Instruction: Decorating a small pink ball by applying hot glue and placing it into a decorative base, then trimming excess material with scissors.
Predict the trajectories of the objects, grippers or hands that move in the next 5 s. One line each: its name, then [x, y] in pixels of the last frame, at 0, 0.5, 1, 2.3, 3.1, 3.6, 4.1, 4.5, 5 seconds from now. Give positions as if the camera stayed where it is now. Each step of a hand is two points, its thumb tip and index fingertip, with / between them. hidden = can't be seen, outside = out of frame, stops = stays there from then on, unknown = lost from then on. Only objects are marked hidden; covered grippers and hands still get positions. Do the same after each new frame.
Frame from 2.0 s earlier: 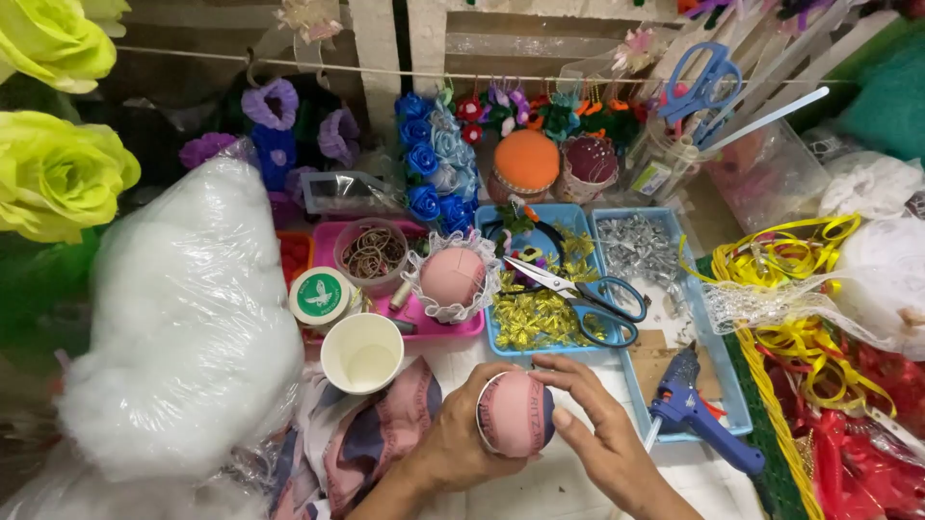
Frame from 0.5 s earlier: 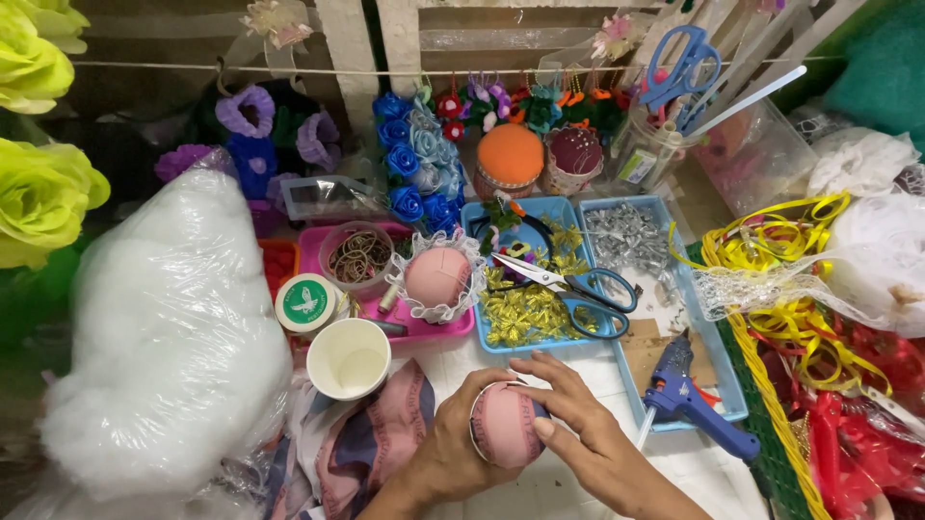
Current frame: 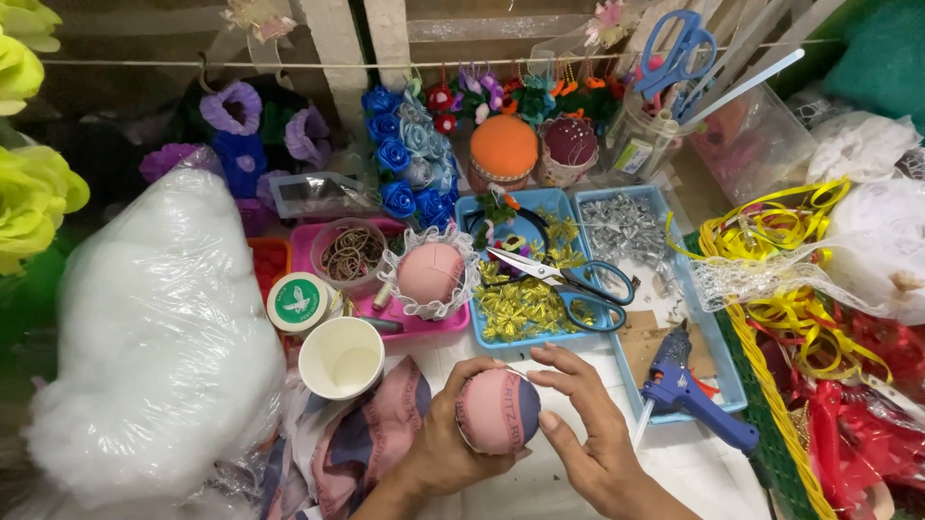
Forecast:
pink fabric ball in dark paper cup: [497, 412] [496, 403] [486, 388] [513, 406] [529, 401] [533, 393] [534, 399] [516, 406] [519, 421]
left hand: [526, 452]/[499, 367] [523, 446]/[493, 363] [505, 436]/[482, 334] [517, 425]/[536, 363] [534, 421]/[550, 401] [529, 419]/[542, 412] [553, 440]/[540, 386] [547, 441]/[503, 362] [546, 443]/[503, 378]
right hand: [546, 412]/[530, 375] [552, 415]/[528, 368] [543, 437]/[528, 383] [507, 451]/[527, 352] [517, 441]/[547, 349] [532, 442]/[553, 350] [527, 435]/[548, 359] [538, 454]/[535, 361] [557, 439]/[534, 391]

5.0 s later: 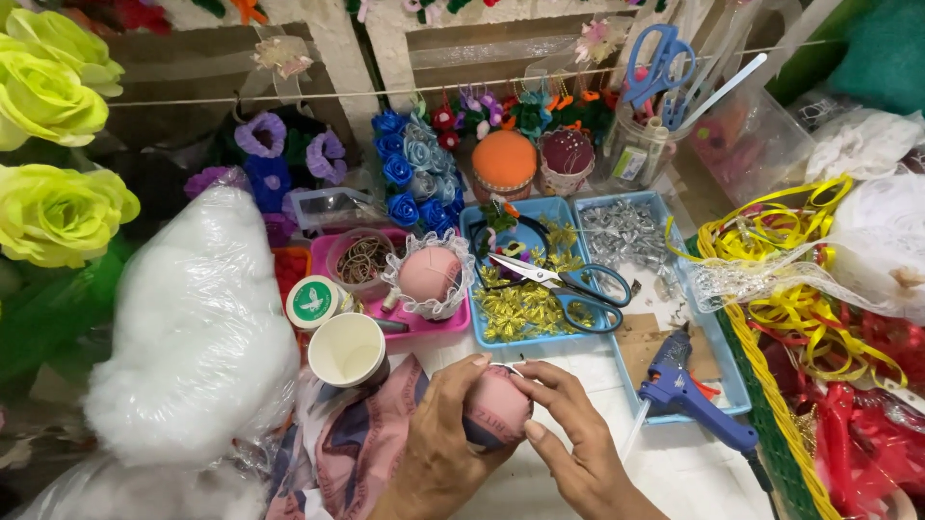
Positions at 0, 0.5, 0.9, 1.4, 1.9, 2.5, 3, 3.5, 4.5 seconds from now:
pink fabric ball in dark paper cup: [497, 406] [492, 412] [502, 401] [501, 421] [499, 420] [501, 411] [508, 422] [508, 421] [499, 414]
left hand: [525, 430]/[480, 365] [528, 448]/[475, 365] [532, 448]/[501, 360] [526, 437]/[503, 375] [522, 430]/[498, 375] [522, 428]/[498, 377] [528, 450]/[508, 381] [527, 448]/[506, 376] [528, 460]/[498, 370]
right hand: [532, 423]/[513, 379] [537, 431]/[518, 376] [543, 409]/[525, 374] [485, 455]/[476, 380] [485, 442]/[479, 380] [484, 431]/[497, 382] [536, 378]/[489, 395] [530, 380]/[479, 395] [568, 397]/[511, 366]

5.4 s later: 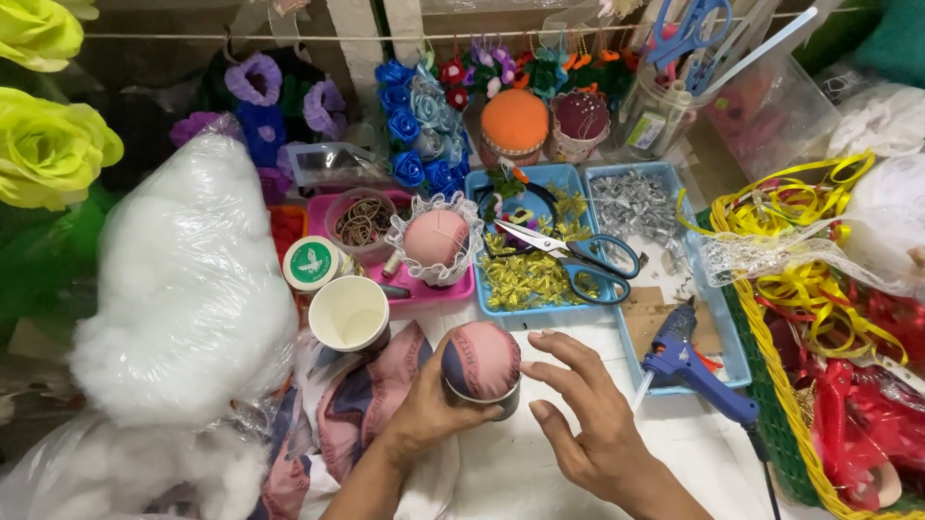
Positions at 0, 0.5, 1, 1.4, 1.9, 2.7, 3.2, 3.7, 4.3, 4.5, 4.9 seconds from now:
pink fabric ball in dark paper cup: [481, 365] [513, 386] [510, 393] [516, 388] [511, 376] [496, 379] [507, 397] [467, 373] [465, 370] [461, 367] [456, 369]
left hand: [503, 411]/[489, 331] [527, 423]/[512, 344] [525, 426]/[510, 354] [518, 428]/[518, 345] [529, 436]/[492, 326] [471, 418]/[504, 340] [536, 452]/[504, 343] [467, 415]/[470, 331] [487, 412]/[471, 338] [477, 398]/[467, 332] [456, 391]/[457, 331]
right hand: [540, 402]/[523, 367] [524, 433]/[526, 363] [498, 434]/[502, 354] [584, 387]/[536, 330] [557, 378]/[513, 334] [581, 370]/[527, 360] [554, 394]/[523, 361] [604, 345]/[595, 311] [607, 283]/[580, 238] [610, 286]/[580, 235] [605, 266]/[604, 258]

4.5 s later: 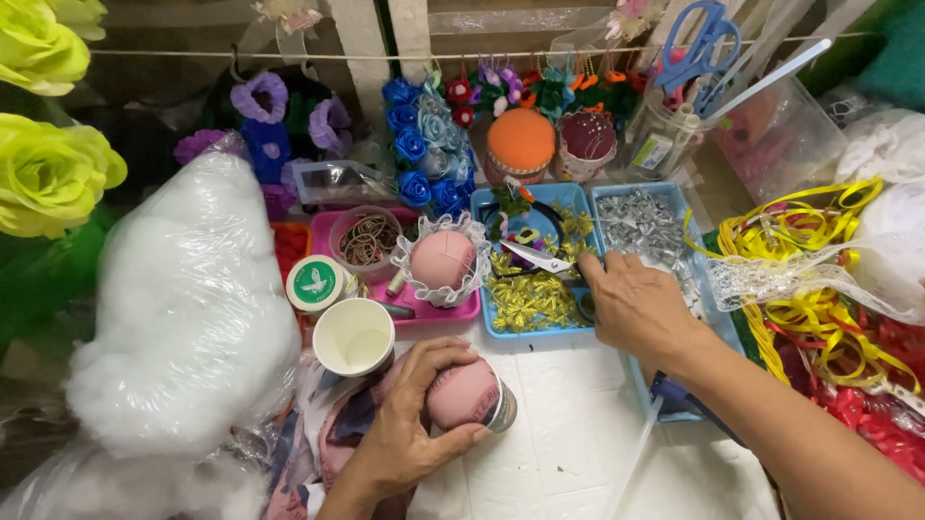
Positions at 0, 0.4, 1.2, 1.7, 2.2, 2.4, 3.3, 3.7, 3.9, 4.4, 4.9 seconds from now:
scissors with black and blue handles: [572, 269] [581, 267] [628, 455] [604, 443] [599, 436] [604, 432] [596, 433] [640, 374] [600, 293] [554, 277] [557, 276]
left hand: [485, 428]/[474, 359] [463, 421]/[465, 358] [462, 429]/[475, 363] [459, 435]/[475, 371] [460, 439]/[479, 374] [463, 442]/[481, 377] [466, 440]/[485, 378] [472, 443]/[483, 377] [488, 423]/[480, 385] [483, 413]/[477, 384] [486, 413]/[474, 376]
right hand: [616, 307]/[586, 255] [613, 289]/[611, 280] [667, 486]/[672, 468] [641, 480]/[659, 474] [642, 475]/[651, 470] [666, 477]/[679, 458] [644, 474]/[648, 447] [682, 422]/[690, 400] [630, 325]/[652, 317] [595, 292]/[597, 277] [659, 221]/[658, 223]

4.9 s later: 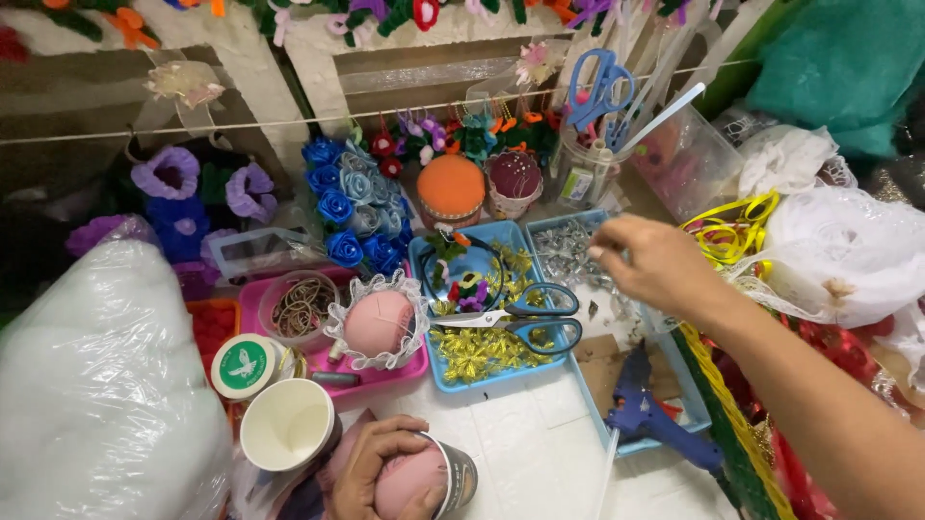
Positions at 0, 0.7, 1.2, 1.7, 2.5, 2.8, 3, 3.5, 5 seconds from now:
pink fabric ball in dark paper cup: [422, 481] [429, 476] [441, 475] [460, 473] [465, 480] [442, 461] [441, 456] [417, 449] [421, 438]
scissors with black and blue handles: [503, 319] [503, 319] [503, 319] [503, 319] [503, 319] [501, 319] [505, 320] hidden [486, 328]
left hand: [440, 485]/[424, 445] [442, 486]/[428, 446] [462, 500]/[443, 442] [486, 492]/[455, 429] outside/[452, 422] [479, 502]/[423, 416] [476, 495]/[420, 413] [458, 484]/[397, 406] [455, 489]/[397, 370]
right hand: [590, 255]/[590, 255] [648, 148]/[633, 127] [664, 138]/[657, 137] [659, 102]/[654, 110] [545, 313]/[550, 309] [526, 329]/[519, 317] [526, 323]/[521, 309] [411, 309]/[403, 292] [494, 406]/[484, 411]

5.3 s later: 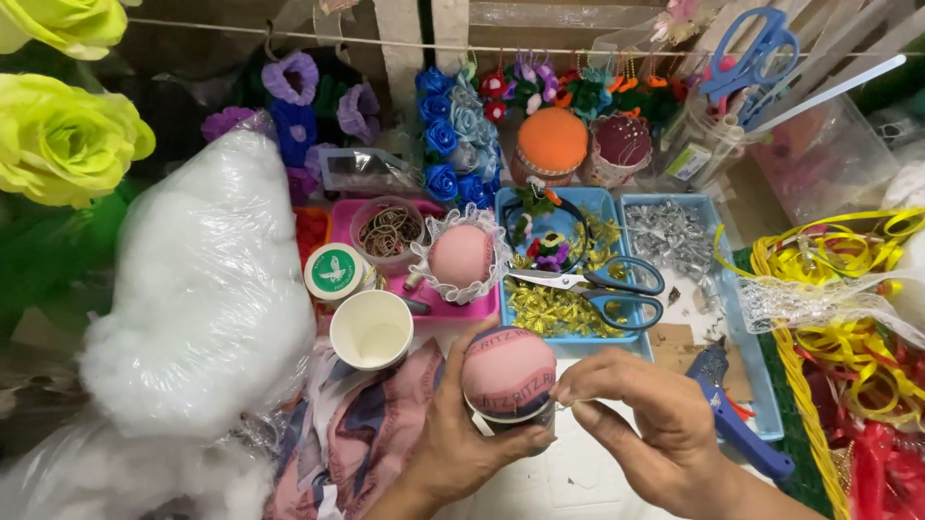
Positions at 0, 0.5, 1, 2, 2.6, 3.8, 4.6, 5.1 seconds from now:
pink fabric ball in dark paper cup: [509, 377] [508, 375] [507, 373] [528, 398] [525, 395] [520, 393] [529, 401] [536, 409]
left hand: [553, 433]/[494, 321] [556, 425]/[490, 329] [554, 417]/[480, 329] [572, 456]/[518, 346] [539, 428]/[516, 353] [534, 423]/[512, 352] [552, 437]/[521, 357] [555, 443]/[534, 367]
right hand: [579, 404]/[563, 400] [565, 400]/[560, 398] [560, 412]/[559, 403] [571, 397]/[583, 415] [587, 413]/[585, 422] [609, 416]/[598, 411] [591, 438]/[587, 438] [587, 427]/[586, 441]

